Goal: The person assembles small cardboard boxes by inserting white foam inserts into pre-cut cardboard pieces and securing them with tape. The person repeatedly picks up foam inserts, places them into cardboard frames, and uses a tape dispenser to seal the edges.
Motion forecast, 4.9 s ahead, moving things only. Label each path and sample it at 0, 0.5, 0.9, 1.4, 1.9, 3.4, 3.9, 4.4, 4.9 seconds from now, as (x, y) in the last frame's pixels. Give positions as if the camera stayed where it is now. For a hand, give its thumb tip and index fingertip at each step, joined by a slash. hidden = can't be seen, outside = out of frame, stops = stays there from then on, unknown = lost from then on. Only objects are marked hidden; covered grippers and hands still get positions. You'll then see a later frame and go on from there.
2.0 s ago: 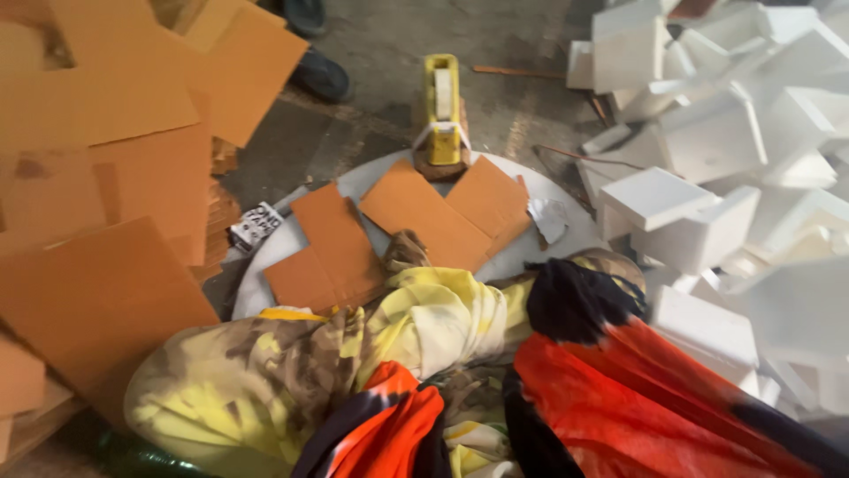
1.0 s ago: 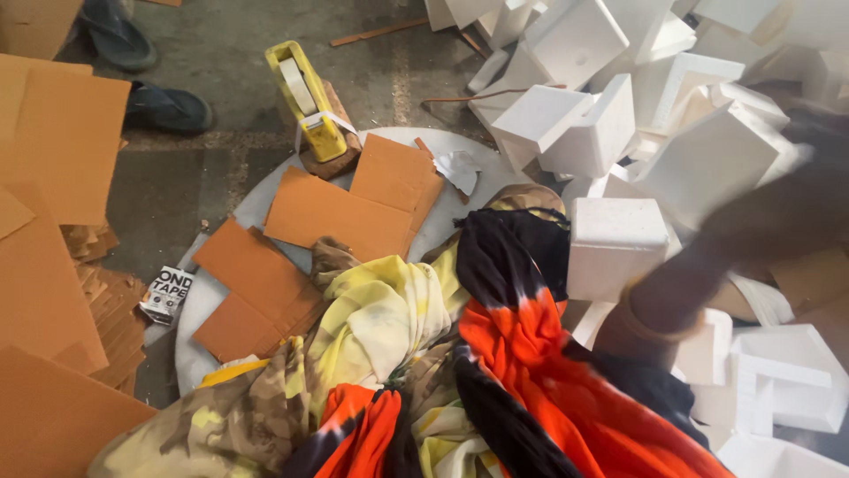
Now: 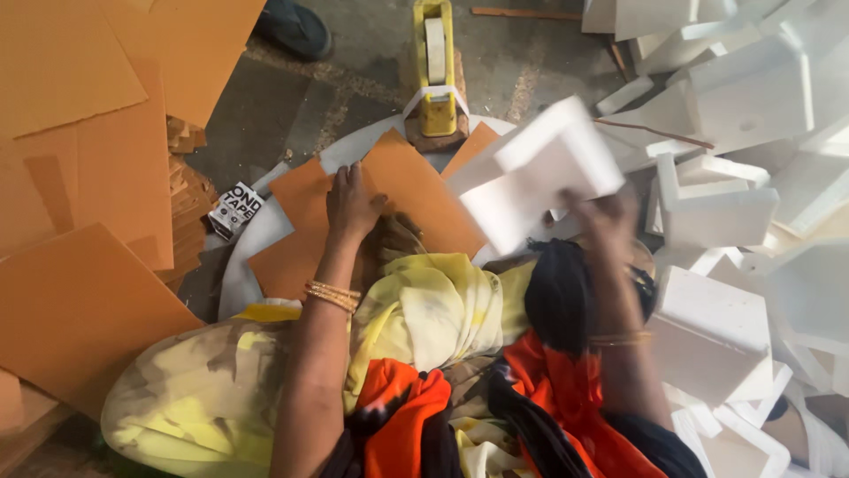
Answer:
white foam corner insert: (541, 175) (469, 212) (477, 212) (459, 225) (454, 224) (457, 205) (455, 207) (444, 194) (448, 177)
L-shaped orange-brown cardboard piece: (302, 239) (302, 239) (302, 239) (302, 239) (302, 239) (302, 239) (335, 233) (462, 247) (480, 215)
L-shaped light orange cardboard piece: (418, 197) (408, 189) (405, 182) (464, 173) (466, 169) (399, 170) (388, 169) stops
left hand: (386, 194)/(363, 162) (390, 190)/(377, 189) (464, 205)/(442, 179) (429, 227)/(427, 179) (437, 224)/(423, 174) (386, 194)/(369, 190) (299, 224)/(299, 219) (412, 255)/(409, 238) (439, 211)/(437, 208)
right hand: (576, 199)/(584, 182) (499, 220)/(515, 204) (497, 220)/(511, 201) (512, 169)/(522, 138) (466, 220)/(476, 189) (482, 195)/(487, 164) (481, 195)/(486, 163) (475, 196)/(479, 163) (475, 200)/(475, 167)

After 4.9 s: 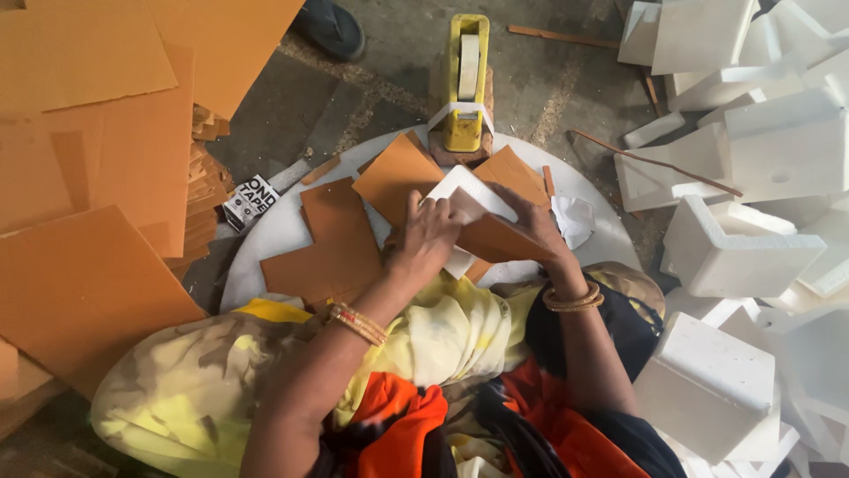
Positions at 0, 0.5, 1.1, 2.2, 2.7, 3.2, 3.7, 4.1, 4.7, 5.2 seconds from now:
L-shaped orange-brown cardboard piece: (494, 236) (494, 240) (492, 240) (475, 219) (448, 237) (459, 239) (453, 238) (460, 237) (481, 219) (476, 213)
left hand: (452, 224)/(450, 221) (450, 223)/(455, 208) (454, 271)/(478, 246) (460, 252)/(466, 237) (438, 221)/(431, 191) (449, 209)/(421, 171) (444, 204)/(448, 182) (458, 222)/(449, 191) (466, 230)/(440, 176) (459, 218)/(442, 185)
right hand: (490, 218)/(493, 185) (498, 219)/(494, 189) (505, 217)/(495, 190) (497, 213)/(498, 191) (469, 245)/(463, 214) (502, 237)/(502, 223) (502, 234)/(503, 222) (468, 250)/(486, 219) (437, 250)/(443, 223) (419, 256)/(439, 215)

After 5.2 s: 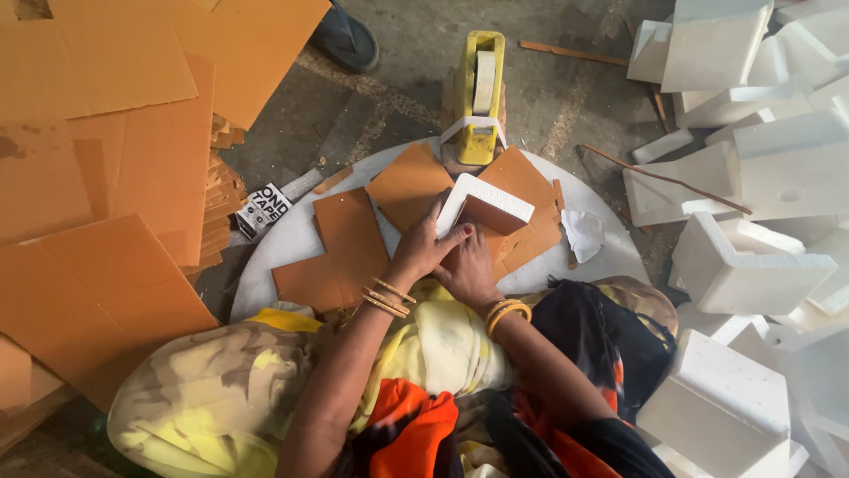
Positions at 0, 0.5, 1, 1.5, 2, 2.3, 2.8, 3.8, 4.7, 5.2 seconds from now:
white foam corner insert: (478, 199) (476, 199) (486, 202) (488, 198) (489, 203) (487, 202) (483, 202) (467, 190) stops
L-shaped orange-brown cardboard piece: (488, 226) (488, 226) (492, 231) (494, 225) (484, 230) (479, 244) (477, 248) (461, 242) (458, 231) (461, 235)
L-shaped light orange cardboard piece: (414, 186) (420, 186) (444, 201) (448, 199) (523, 191) (522, 186) (520, 192) hidden hidden (490, 175)
left hand: (469, 229)/(452, 196) (411, 185)/(392, 160) (472, 225)/(445, 194) (478, 227)/(448, 185) (454, 218)/(452, 183) (453, 216)/(450, 183) (461, 228)/(452, 179) (465, 204)/(455, 172) (461, 200)/(446, 171) (455, 199)/(432, 173)
right hand: (427, 266)/(448, 226) (429, 254)/(451, 221) (427, 269)/(455, 225) (435, 256)/(458, 226) (473, 257)/(474, 240) (543, 179)/(556, 168) (497, 219)/(503, 203) (466, 225)/(489, 179) (430, 258)/(476, 175) (488, 204)/(522, 159)

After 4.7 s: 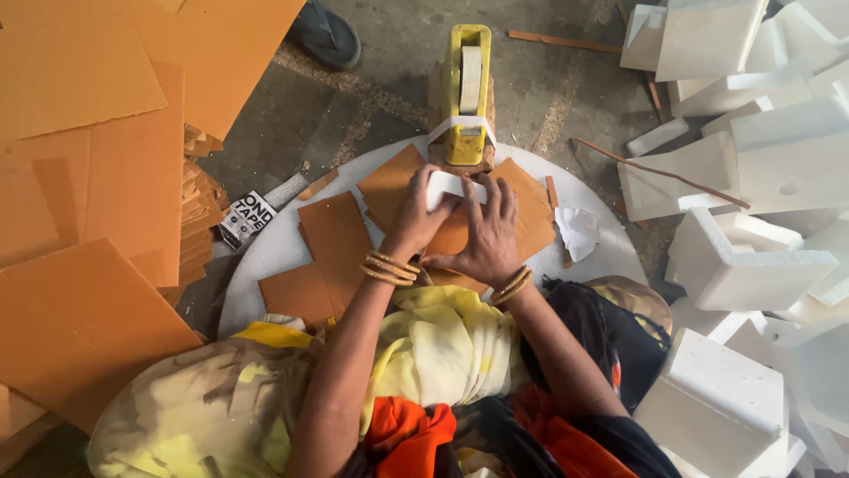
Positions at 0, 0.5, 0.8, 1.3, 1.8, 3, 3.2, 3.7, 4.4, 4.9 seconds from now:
white foam corner insert: (455, 189) (453, 189) (454, 191) (452, 190) (457, 191) (460, 182) (461, 180) (465, 183) (459, 185) (470, 205)
L-shaped orange-brown cardboard piece: (450, 232) (454, 236) (457, 237) (459, 237) (461, 237) (461, 232) (458, 228) (463, 234) (464, 232) (466, 247)
left hand: (452, 199)/(436, 170) (446, 199)/(422, 173) (450, 204)/(426, 173) (449, 200)/(430, 177) (452, 202)/(432, 174) (455, 190)/(437, 167) (455, 189)/(438, 168) (456, 193)/(440, 168) (455, 196)/(445, 169) (461, 214)/(456, 186)
right hand: (422, 261)/(467, 176) (480, 205)/(513, 156) (503, 187)/(496, 161) (499, 191)/(487, 173) (498, 197)/(492, 177) (482, 193)/(482, 196) (469, 216)/(469, 216) (471, 203)/(498, 191) (474, 150)/(492, 115) (482, 172)/(492, 132)

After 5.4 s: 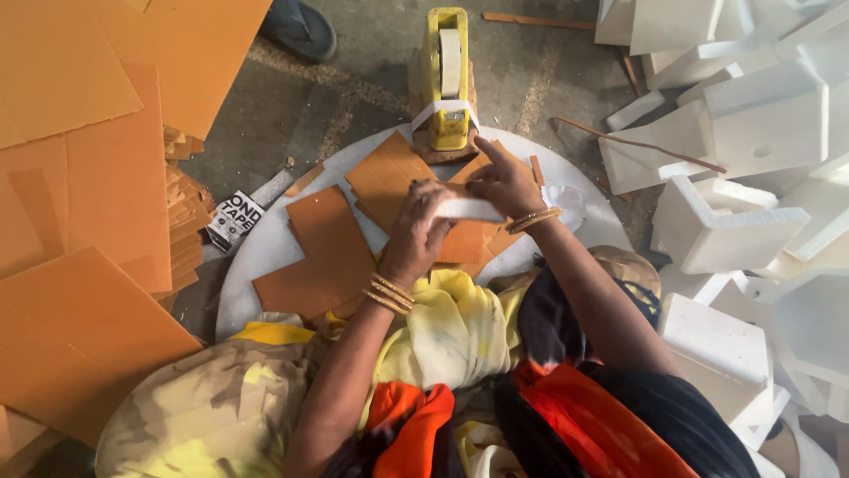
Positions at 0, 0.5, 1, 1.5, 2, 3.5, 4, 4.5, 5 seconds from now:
white foam corner insert: (466, 210) (462, 192) (462, 183) (420, 169) (442, 175) stops
L-shaped orange-brown cardboard piece: (462, 242) (456, 233) (456, 228) (442, 204) (460, 209) (442, 215) stops
left hand: (454, 222)/(452, 194) (449, 201)/(441, 175) (447, 192)/(439, 166) (403, 193)/(390, 173) (438, 230)/(397, 203) (440, 180)/(425, 159) (441, 182)/(427, 161) (437, 186)/(434, 159) (441, 186)/(437, 161)
right hand: (469, 187)/(481, 139) (507, 174)/(502, 154) (451, 202)/(465, 182) (460, 208)/(464, 197) (485, 186)/(497, 160) (455, 200)/(455, 202) (452, 187)/(478, 187) (470, 137)/(479, 106) (454, 144)/(468, 99)

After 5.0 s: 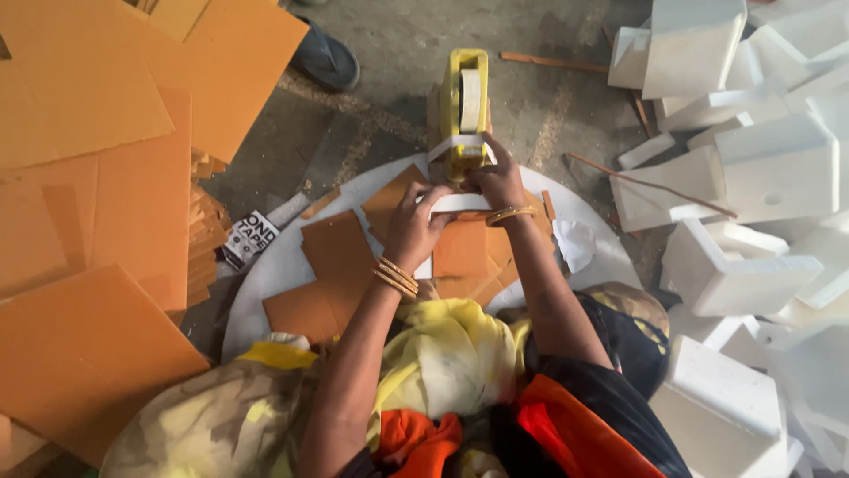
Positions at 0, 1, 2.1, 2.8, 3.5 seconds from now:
white foam corner insert: (458, 203) (443, 214) (461, 203) (461, 191) (461, 195)
left hand: (453, 215)/(451, 191) (425, 239)/(411, 220) (452, 213)/(443, 186) (456, 202)/(441, 182) (456, 207)/(442, 185)
right hand: (467, 174)/(483, 132) (494, 225)/(485, 212) (488, 139)/(482, 142) (467, 217)/(466, 220) (490, 202)/(502, 172)

